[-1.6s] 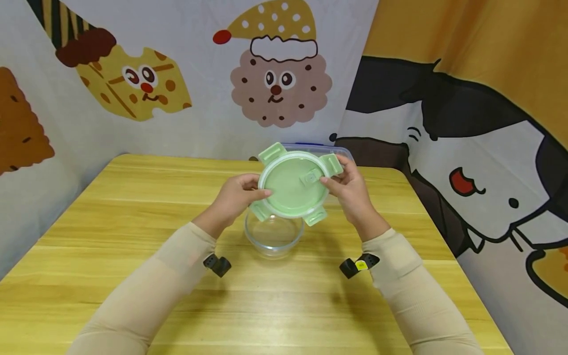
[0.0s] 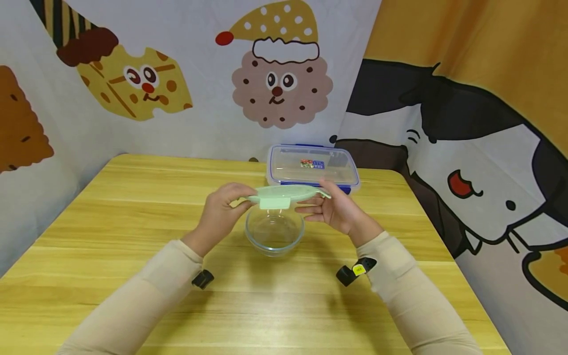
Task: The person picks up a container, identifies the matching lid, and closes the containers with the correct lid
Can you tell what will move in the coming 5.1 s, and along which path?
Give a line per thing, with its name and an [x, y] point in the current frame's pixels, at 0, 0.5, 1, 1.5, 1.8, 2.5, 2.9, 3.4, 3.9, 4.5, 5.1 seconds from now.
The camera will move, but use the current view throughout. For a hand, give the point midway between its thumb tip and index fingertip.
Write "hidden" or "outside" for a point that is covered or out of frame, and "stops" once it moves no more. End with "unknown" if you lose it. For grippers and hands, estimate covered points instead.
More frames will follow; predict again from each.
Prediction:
round green lid with four tabs: [284, 194] [283, 200] [283, 201] [280, 201] [281, 200] [278, 207] [273, 214] [275, 220] stops
left hand: [258, 201] [259, 208] [258, 207] [252, 198] [249, 197] [247, 198] [243, 205] [244, 215] [244, 220] [244, 222] [245, 225]
right hand: [312, 183] [308, 195] [309, 197] [308, 196] [309, 195] [304, 198] [299, 204] [301, 209] stops

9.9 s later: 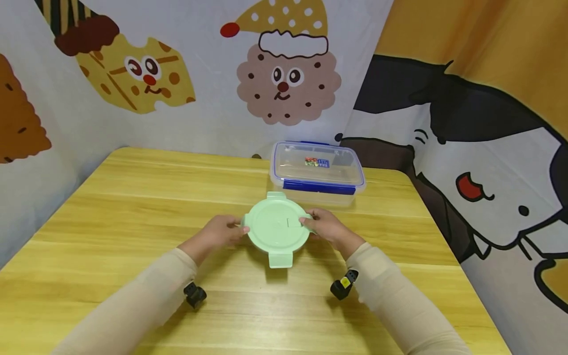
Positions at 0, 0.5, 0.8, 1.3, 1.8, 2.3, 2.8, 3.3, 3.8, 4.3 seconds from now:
round clear glass bowl: hidden hidden hidden hidden hidden hidden [266, 256] [266, 258] [273, 257] [278, 257]
right hand: [302, 217] [302, 219] [302, 220] [301, 220] [301, 218] [301, 214] [307, 217] [301, 232] [301, 228] [302, 222]

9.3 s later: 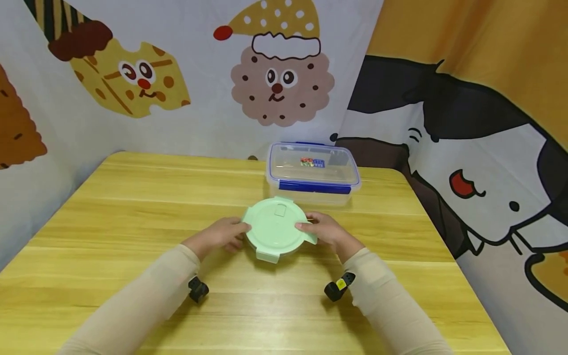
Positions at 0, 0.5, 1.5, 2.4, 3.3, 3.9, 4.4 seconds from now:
left hand: [249, 227] [251, 233] [251, 224] [255, 227] [256, 227] [257, 230] [258, 216]

